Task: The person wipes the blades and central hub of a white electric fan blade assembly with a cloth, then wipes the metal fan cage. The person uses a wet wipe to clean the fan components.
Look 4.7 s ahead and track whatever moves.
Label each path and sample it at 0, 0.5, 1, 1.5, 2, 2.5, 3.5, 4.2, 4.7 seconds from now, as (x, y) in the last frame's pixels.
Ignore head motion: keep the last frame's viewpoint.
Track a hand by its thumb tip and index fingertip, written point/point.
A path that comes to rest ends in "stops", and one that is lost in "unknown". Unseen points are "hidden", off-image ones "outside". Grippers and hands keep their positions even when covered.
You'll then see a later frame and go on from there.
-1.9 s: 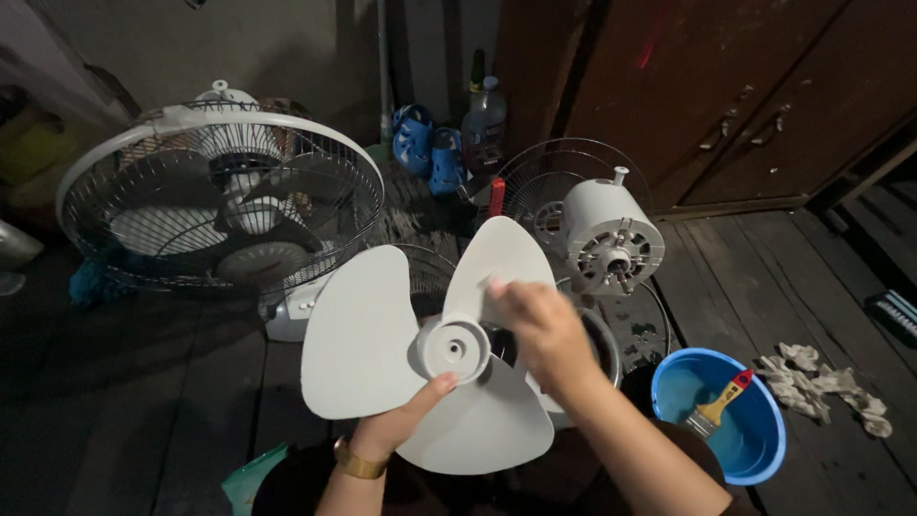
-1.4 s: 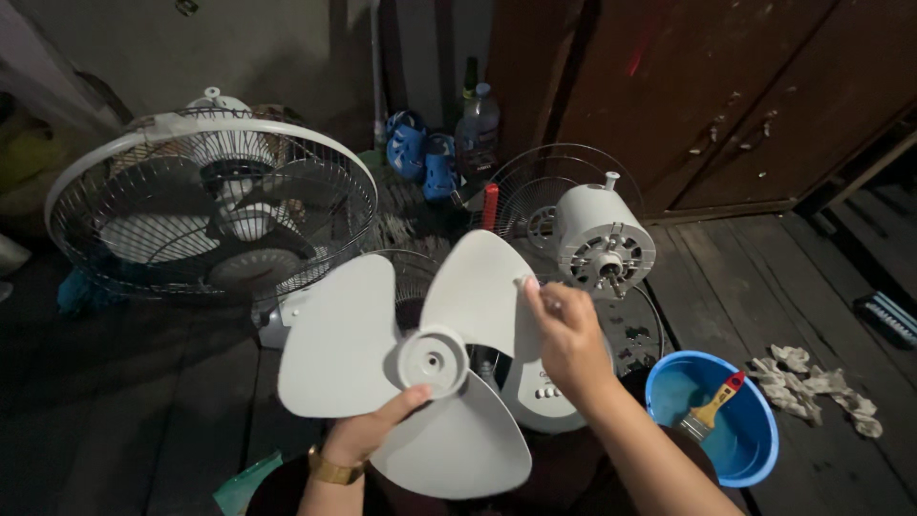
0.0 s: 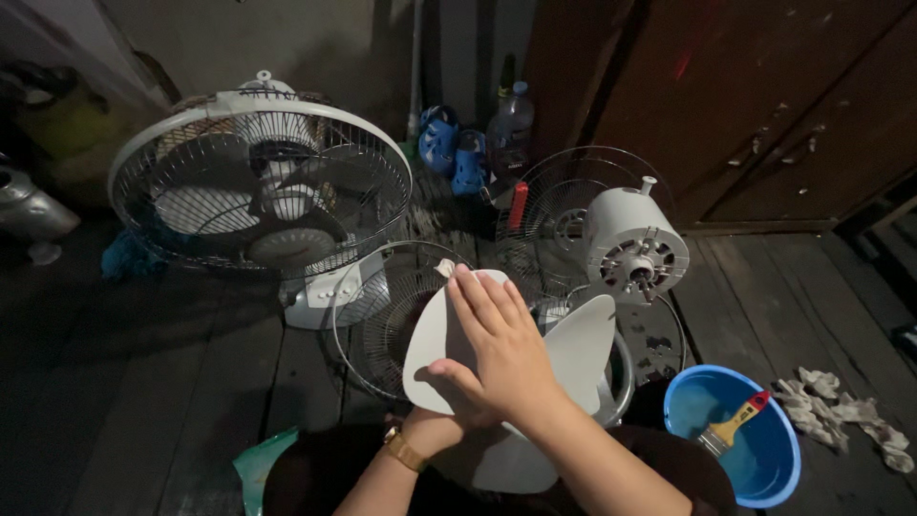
white three-blade fan propeller: (504, 378) (499, 375) (487, 358) (483, 347) (461, 364) (447, 318) (417, 305) (420, 299) (469, 291)
crumpled soiled wet wipe: (447, 268) (420, 290) (412, 370) (408, 370) (469, 280) (555, 285) (509, 312) (534, 320) (517, 347)
left hand: (507, 392)/(475, 328) (490, 390)/(455, 331) (429, 350)/(445, 330) (472, 375)/(476, 357) (481, 377)/(473, 352) (456, 345)/(450, 322) (432, 327)/(427, 316) (432, 321)/(428, 310) (458, 317)/(469, 316)
right hand: (428, 376)/(455, 289) (426, 387)/(440, 301) (428, 433)/(393, 398) (446, 418)/(416, 390) (497, 308)/(471, 270) (558, 318)/(555, 273) (530, 351)/(512, 322) (545, 361)/(534, 328) (555, 447)/(538, 403)

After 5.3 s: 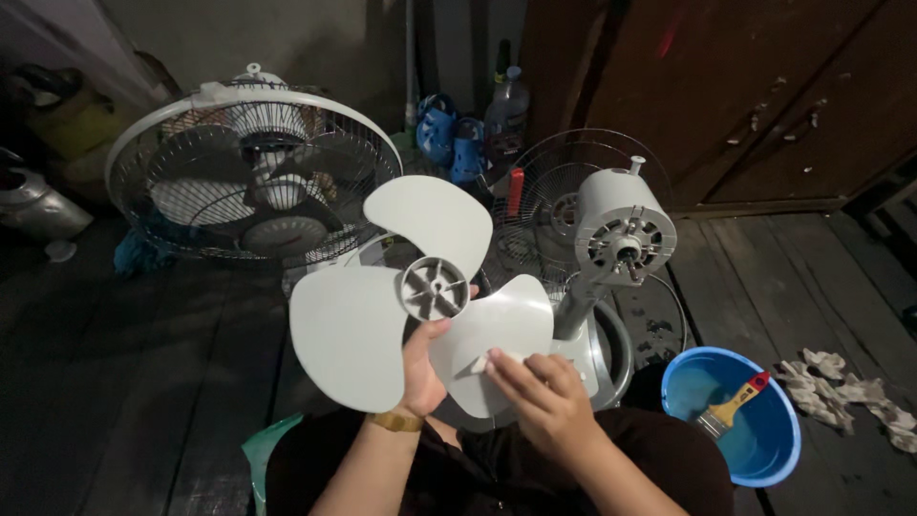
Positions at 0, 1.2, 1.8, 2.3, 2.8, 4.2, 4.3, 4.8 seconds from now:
white three-blade fan propeller: (433, 290) (444, 306) (414, 307) (440, 328) (453, 348) (478, 355) (489, 352) (480, 335)
crumpled soiled wet wipe: (480, 364) (469, 347) (447, 347) (528, 336) hidden (559, 248) (571, 249) (544, 292)
left hand: (435, 310)/(462, 290) (453, 327)/(463, 321) (431, 330)/(445, 296) (445, 359)/(446, 324) (450, 377)/(455, 333) (487, 391)/(485, 322) (498, 387)/(496, 320) (493, 365)/(474, 318)
right hand: (518, 391)/(494, 365) (449, 419)/(463, 367) (449, 425)/(459, 350) (497, 374)/(487, 335) (487, 427)/(479, 313) (578, 286)/(569, 248) (595, 277)/(567, 257) (545, 290)/(533, 277)

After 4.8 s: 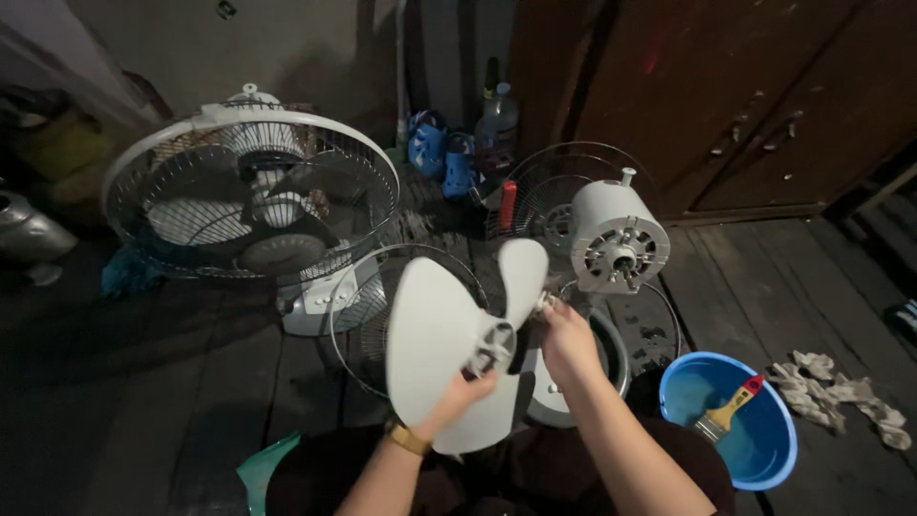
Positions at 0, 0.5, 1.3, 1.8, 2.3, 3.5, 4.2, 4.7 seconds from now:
white three-blade fan propeller: (484, 347) (456, 316) (463, 362) (465, 363) (472, 342) (547, 215) (561, 233) (556, 252)
crumpled soiled wet wipe: (546, 302) (538, 278) (416, 260) (408, 275) (381, 358) (693, 335) (683, 330) (688, 298)
left hand: (498, 377)/(478, 331) (468, 350)/(454, 296) (482, 381)/(477, 346) (478, 378)/(467, 340) (463, 359)/(444, 323) (552, 239)/(530, 223) (563, 255)/(523, 247) (538, 294)/(518, 276)
right hand: (547, 300)/(534, 288) (532, 290)/(539, 277) (435, 293)/(416, 265) (435, 309)/(418, 283) (421, 399)/(403, 371) (697, 336)/(700, 328) (690, 329)/(692, 324) (694, 312)/(688, 297)

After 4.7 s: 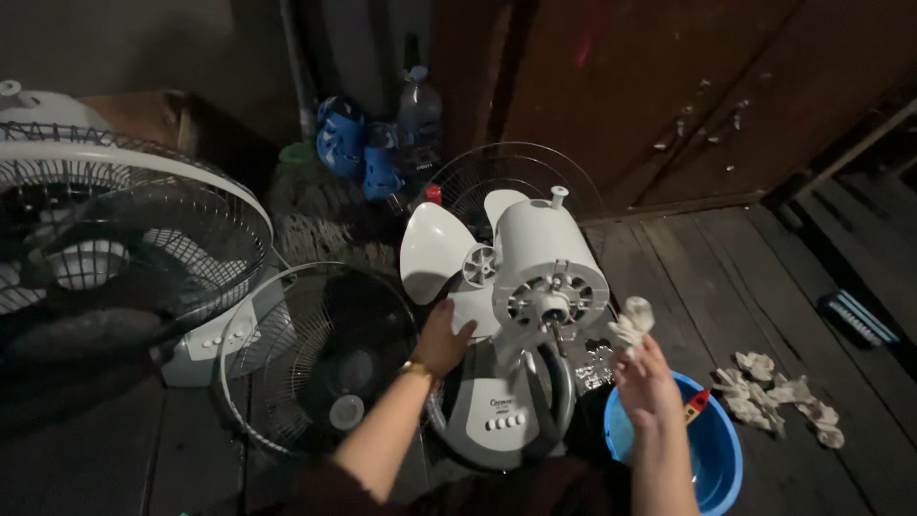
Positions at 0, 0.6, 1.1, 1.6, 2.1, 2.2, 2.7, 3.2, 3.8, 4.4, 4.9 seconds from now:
green wet wipes pack: outside outside outside outside outside outside outside (304, 492) (345, 460) (318, 441) (306, 438)
left hand: (472, 320)/(450, 297) (175, 482)/(160, 474) outside outside outside outside outside outside/(280, 475) outside/(322, 470) (308, 473)/(300, 455) (306, 465)/(290, 456)
right hand: (637, 341)/(632, 322) (688, 392)/(692, 379) (593, 378)/(594, 360) outside/(435, 511) outside outside (443, 426)/(450, 431) (365, 498)/(364, 463) (356, 495)/(363, 482) (369, 472)/(362, 473) (342, 483)/(341, 478)

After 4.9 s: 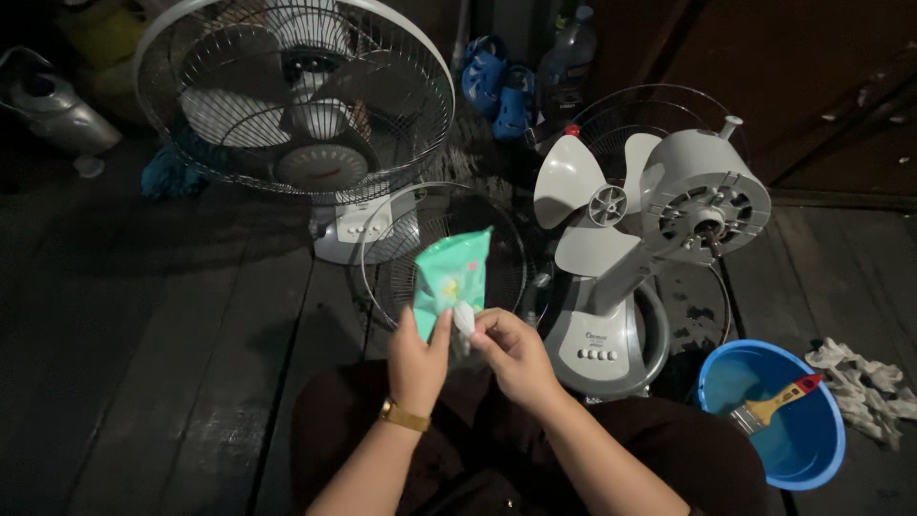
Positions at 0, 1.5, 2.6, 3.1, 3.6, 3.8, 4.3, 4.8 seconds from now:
green wet wipes pack: (451, 291) (318, 362) stops
clean white wet wipe: (464, 321) (564, 301) (563, 298) (514, 296) (537, 305) (553, 299) (556, 346) (558, 348)
round white blade cap: hidden (465, 282) (502, 322) (496, 316) (488, 309) (492, 303) (517, 328) (526, 335)
left hand: (450, 310)/(432, 305) (475, 315)/(467, 300) (506, 293)/(505, 279) (481, 282)/(481, 262) (462, 271)/(484, 268) (477, 279)/(497, 277) (528, 344)/(529, 297) (564, 371)/(541, 306)
right hand: (478, 331)/(474, 330) (592, 292)/(576, 290) (580, 307)/(582, 283) (494, 352)/(498, 313) (555, 316)/(535, 294) (588, 311)/(555, 293) (545, 363)/(558, 347) (549, 371)/(561, 359)

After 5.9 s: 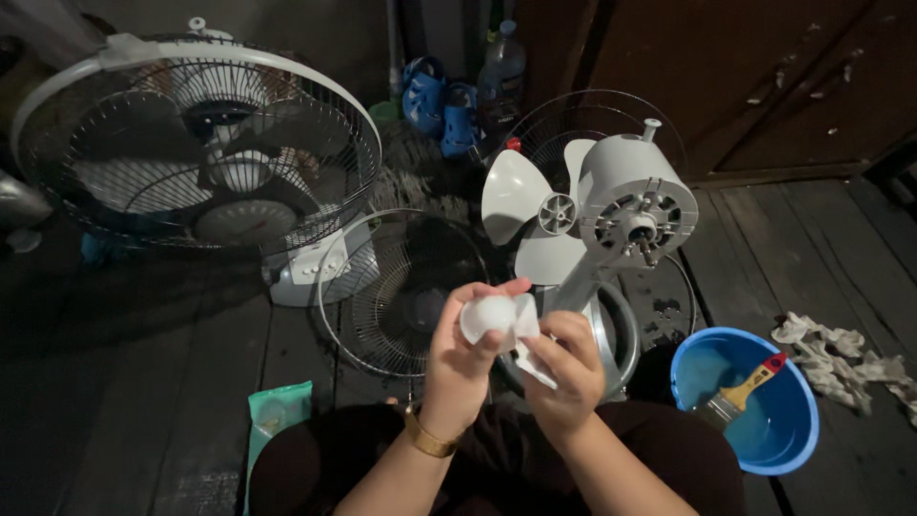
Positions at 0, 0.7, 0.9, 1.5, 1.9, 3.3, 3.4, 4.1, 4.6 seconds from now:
clean white wet wipe: (526, 337) (494, 358) (500, 352) (515, 367) (502, 365) (497, 355) (490, 349) (485, 362) (502, 338)
round white blade cap: (489, 320) (470, 324) (472, 329) (479, 353) (479, 359) hidden hidden (462, 337) (482, 331)
left hand: (500, 333)/(499, 292) (438, 301)/(489, 294) (438, 304)/(490, 298) (454, 337)/(500, 320) (462, 370)/(517, 316) (466, 348)/(490, 337) (467, 347)/(488, 338) (409, 305)/(490, 337) (527, 358)/(491, 282)
right hand: (518, 345)/(527, 336) (492, 375)/(491, 358) (498, 373)/(496, 354) (501, 377)/(500, 355) (505, 382)/(504, 355) (488, 384)/(480, 368) (490, 380)/(481, 364) (484, 382)/(475, 371) (509, 369)/(490, 332)

